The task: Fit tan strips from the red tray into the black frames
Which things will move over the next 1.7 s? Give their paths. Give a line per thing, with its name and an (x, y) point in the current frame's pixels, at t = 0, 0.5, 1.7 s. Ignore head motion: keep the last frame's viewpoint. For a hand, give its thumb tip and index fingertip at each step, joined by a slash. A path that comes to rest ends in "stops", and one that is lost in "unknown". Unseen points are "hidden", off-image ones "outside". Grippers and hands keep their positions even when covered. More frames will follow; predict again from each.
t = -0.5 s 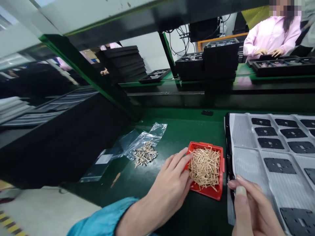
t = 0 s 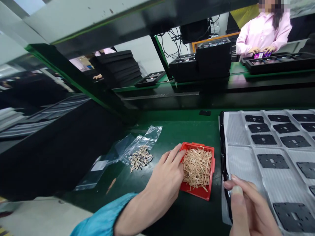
thin tan strip: hidden (181, 180) (187, 182)
left hand: (178, 174)/(182, 170) (181, 166)/(179, 170) (195, 173)/(187, 176)

